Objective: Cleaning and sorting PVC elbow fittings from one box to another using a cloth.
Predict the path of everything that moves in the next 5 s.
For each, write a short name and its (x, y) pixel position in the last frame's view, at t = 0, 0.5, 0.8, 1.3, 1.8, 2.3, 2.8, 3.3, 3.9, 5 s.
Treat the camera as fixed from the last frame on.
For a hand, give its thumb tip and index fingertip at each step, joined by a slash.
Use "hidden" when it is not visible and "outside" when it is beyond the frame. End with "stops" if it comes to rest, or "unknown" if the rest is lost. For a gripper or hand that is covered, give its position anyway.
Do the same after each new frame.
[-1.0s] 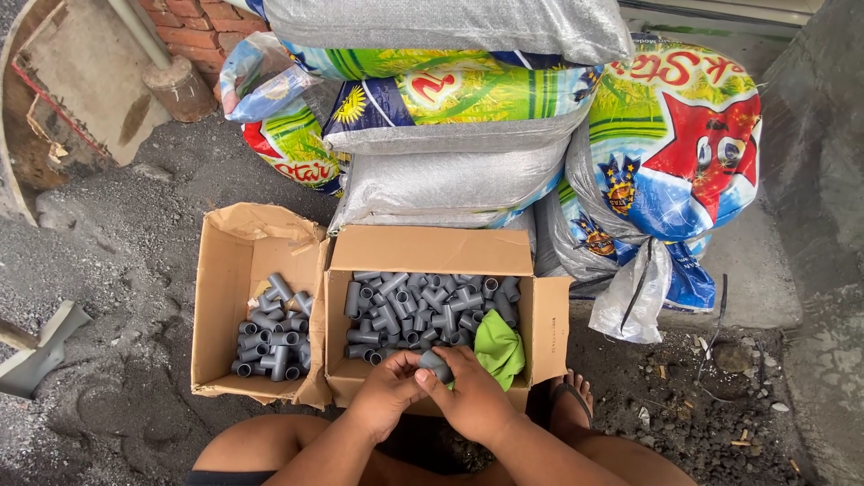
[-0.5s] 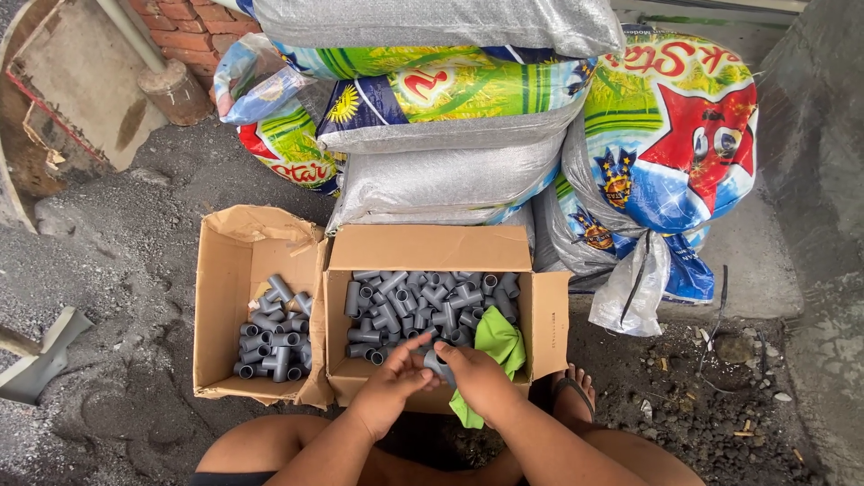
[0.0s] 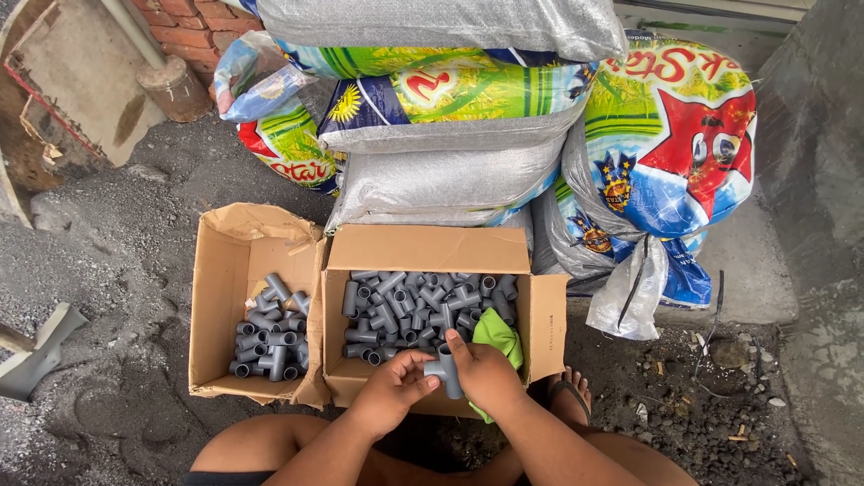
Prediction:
gray PVC tee fitting: (444, 371) (428, 375) (428, 382) (422, 384) (418, 375) (412, 369) (415, 367) (415, 371) (416, 377) (420, 369)
small green cloth: (481, 405) (459, 363) (455, 372) (442, 374) (445, 383) (437, 387) (434, 386) (423, 369) (421, 362) (428, 370)
left hand: (436, 381)/(437, 364) (423, 358)/(418, 365) (427, 363)/(428, 370) (423, 358)/(426, 360) (422, 365)/(426, 352) (418, 361)/(424, 346) (421, 359)/(425, 345) (403, 343)/(418, 349) (401, 351)/(414, 356) (406, 344)/(415, 344)
right hand: (449, 330)/(464, 378) (448, 357)/(437, 345) (442, 368)/(440, 362) (442, 374)/(425, 359) (445, 358)/(441, 353) (436, 372)/(427, 360) (431, 371)/(428, 351) (426, 364)/(423, 346) (422, 374)/(418, 346) (422, 398)/(427, 355)

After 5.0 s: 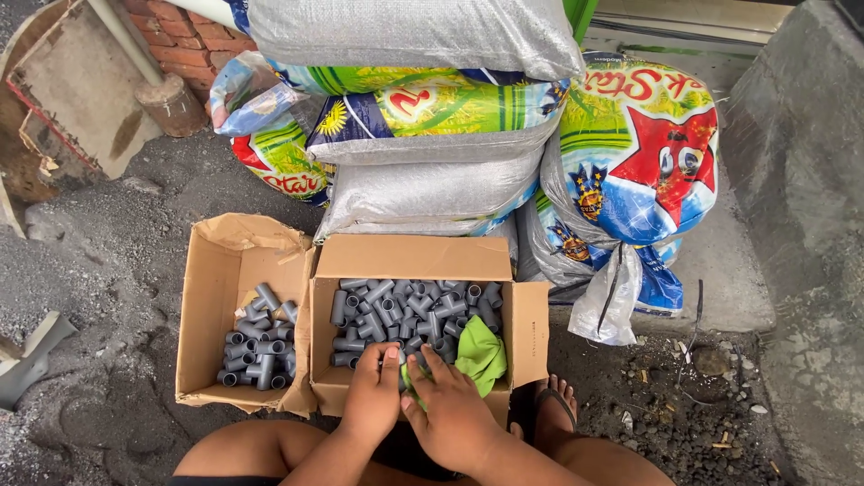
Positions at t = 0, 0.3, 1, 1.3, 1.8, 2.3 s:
gray PVC tee fitting: (404, 374) (406, 378) (406, 371) (411, 367) (412, 368) (421, 357)
small green cloth: (410, 374) (416, 370) (428, 364) (430, 366) (425, 373) (414, 404)
left hand: (390, 349)/(399, 350) (394, 347)/(396, 348) (397, 346)/(403, 347) (405, 340)/(409, 334) (407, 340)/(415, 335) (400, 344)/(414, 340)
right hand: (404, 401)/(410, 359) (399, 414)/(411, 349) (415, 375)/(415, 340) (431, 357)/(426, 332) (422, 367)/(419, 364) (409, 388)/(407, 376)

